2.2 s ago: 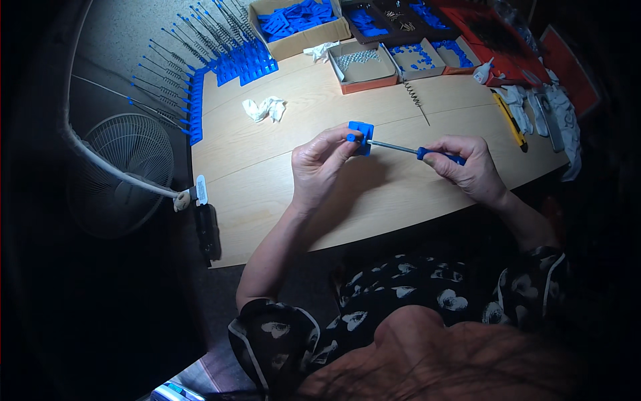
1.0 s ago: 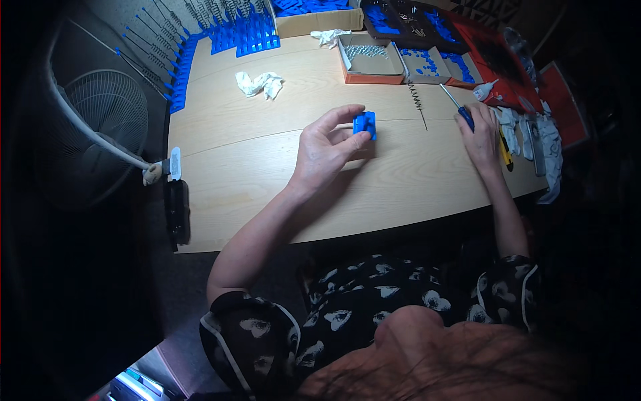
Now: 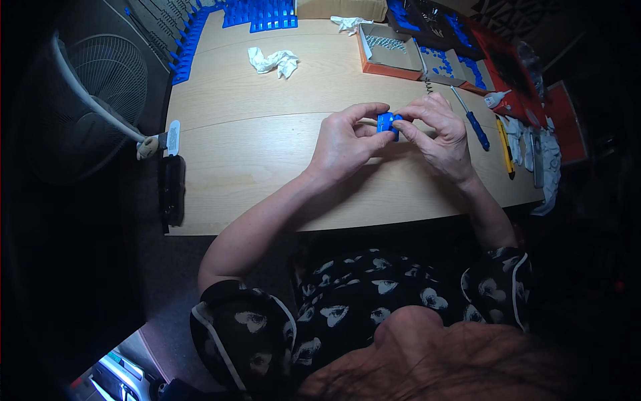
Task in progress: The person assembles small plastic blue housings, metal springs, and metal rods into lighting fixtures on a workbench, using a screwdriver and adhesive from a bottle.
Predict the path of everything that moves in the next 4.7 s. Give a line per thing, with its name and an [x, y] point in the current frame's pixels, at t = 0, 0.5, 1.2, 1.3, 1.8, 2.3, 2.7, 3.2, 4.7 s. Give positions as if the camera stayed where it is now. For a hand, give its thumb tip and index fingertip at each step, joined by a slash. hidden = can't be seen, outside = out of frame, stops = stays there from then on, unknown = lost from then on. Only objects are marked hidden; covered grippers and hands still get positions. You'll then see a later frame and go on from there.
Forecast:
blue plastic base housing: [389, 125] [389, 119] [392, 101] [392, 101] [393, 99] [395, 98] [396, 96] [389, 96] [410, 88]
left hand: [391, 137]/[385, 109] [388, 134]/[377, 104] [362, 111]/[362, 100] [372, 107]/[371, 95] [386, 110]/[381, 95] [385, 108]/[380, 93] [382, 108]/[378, 92] [377, 105]/[371, 89] [406, 111]/[405, 96]
right hand: [399, 128]/[400, 118] [399, 115]/[400, 107] [410, 91]/[406, 82] [407, 91]/[404, 82] [393, 94]/[392, 88] [394, 92]/[392, 86] [396, 86]/[397, 78] [426, 70]/[429, 70] [437, 90]/[428, 85]

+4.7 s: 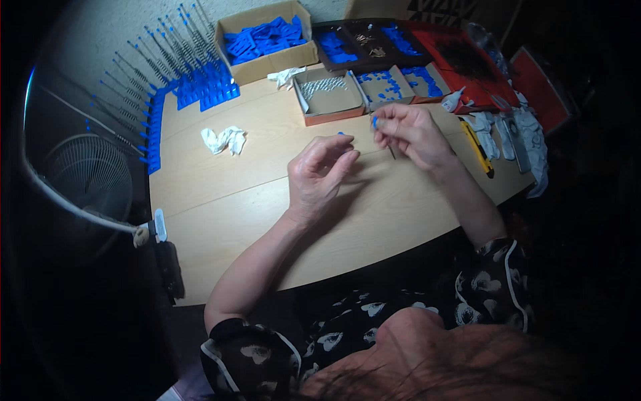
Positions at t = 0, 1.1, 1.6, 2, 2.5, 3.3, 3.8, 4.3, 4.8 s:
blue plastic base housing: [340, 134] [340, 134] [340, 134] [340, 134] [340, 134] [340, 134] [340, 134] [345, 137] [354, 137]
coiled metal spring rod: hidden [385, 121] [394, 112] [394, 113] [384, 121] [375, 124] [372, 113] [374, 115] [372, 118]
small blue plastic cap: [375, 122] [364, 165] [367, 167] [368, 167] [366, 164] [376, 150] [382, 133] stops
left hand: [353, 155]/[350, 140] [366, 171]/[369, 163] [367, 173]/[369, 164] [368, 175]/[368, 168] [365, 172]/[366, 168] [361, 166]/[360, 165] [337, 159]/[330, 131] stops

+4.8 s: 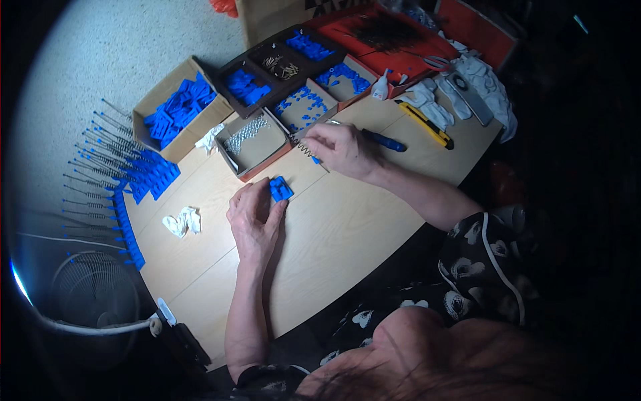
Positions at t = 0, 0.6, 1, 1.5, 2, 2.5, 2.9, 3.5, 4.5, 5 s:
white glue bottle: [381, 87] [382, 82] [384, 80] [295, 107] [304, 141] stops
right hand: [308, 141]/[310, 139] [384, 90]/[392, 79] [379, 87]/[383, 74] [307, 110]/[291, 106] [300, 132]/[307, 141] [299, 137]/[307, 143] stops

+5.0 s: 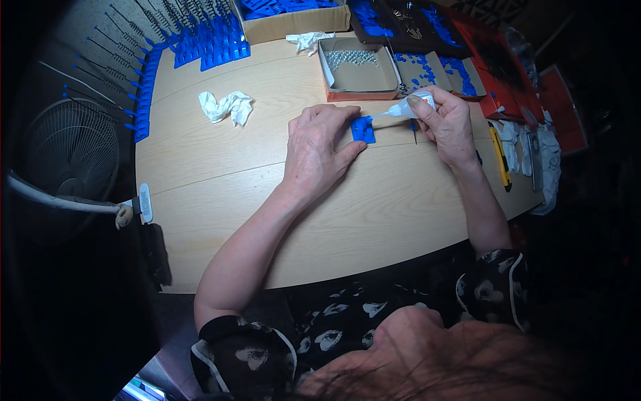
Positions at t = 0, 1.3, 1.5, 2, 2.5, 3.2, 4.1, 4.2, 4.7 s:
white glue bottle: [410, 105] [411, 104] [410, 107] [408, 110] [409, 110] [410, 110] [500, 95] [492, 103] [487, 102]
right hand: [412, 97]/[410, 105] [412, 98]/[410, 109] [410, 102]/[405, 109] [408, 109]/[404, 109] [411, 108]/[406, 109] [411, 107]/[408, 108] [497, 98]/[496, 84] [488, 107]/[492, 98] [479, 105]/[488, 101]

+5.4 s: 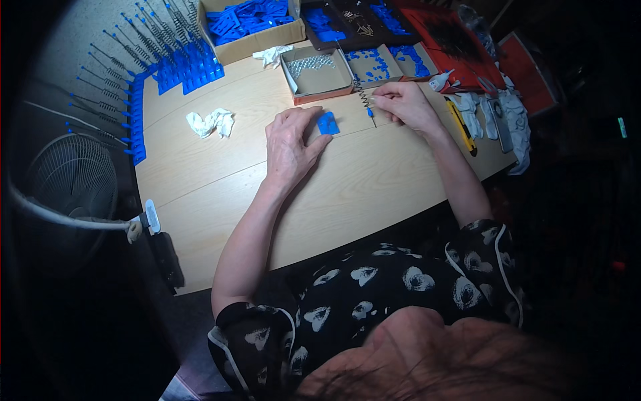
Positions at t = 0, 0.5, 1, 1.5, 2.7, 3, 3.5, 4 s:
coiled metal spring rod: [363, 96] [374, 92] [373, 102] [376, 106] [350, 88] [349, 89] [339, 94] [346, 90]
small blue plastic cap: [371, 112] [370, 118] [351, 133] [349, 132] [336, 106] stops
left hand: [327, 139]/[320, 111] [334, 132]/[325, 117] [351, 142]/[345, 131] [349, 139]/[342, 131] [325, 132]/[321, 121] [325, 132]/[322, 122] [326, 131]/[321, 122] [327, 127]/[323, 121]
right hand: [375, 98]/[376, 97] [369, 106]/[364, 107] [361, 126]/[350, 119] [363, 125]/[352, 116] [341, 102]/[346, 97] [340, 104]/[346, 99] [336, 110]/[334, 98] [339, 105]/[338, 95]

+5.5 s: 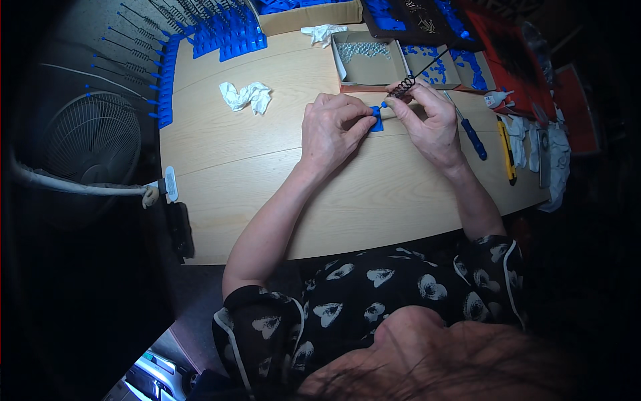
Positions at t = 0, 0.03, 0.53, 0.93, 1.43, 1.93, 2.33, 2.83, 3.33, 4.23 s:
blue plastic base housing: [376, 119] [376, 119] [376, 119] [374, 119] [374, 119] [376, 120] [375, 120] [375, 121] [374, 120] [363, 92]
coiled metal spring rod: [403, 87] [403, 87] [391, 89] [386, 90] [388, 90] [393, 90] [400, 86] [401, 88] [392, 91] outside
small blue plastic cap: [384, 104] [384, 104] hidden hidden hidden hidden [380, 106] [382, 107] [378, 87] [365, 36]
right hand: [391, 101]/[393, 91] [391, 102]/[393, 92] [384, 105]/[388, 97] [384, 105]/[383, 94] [383, 106]/[387, 98] [386, 105]/[386, 93] [389, 103]/[390, 91] [389, 104]/[391, 94] [383, 106]/[387, 98] [379, 23]/[364, 21]

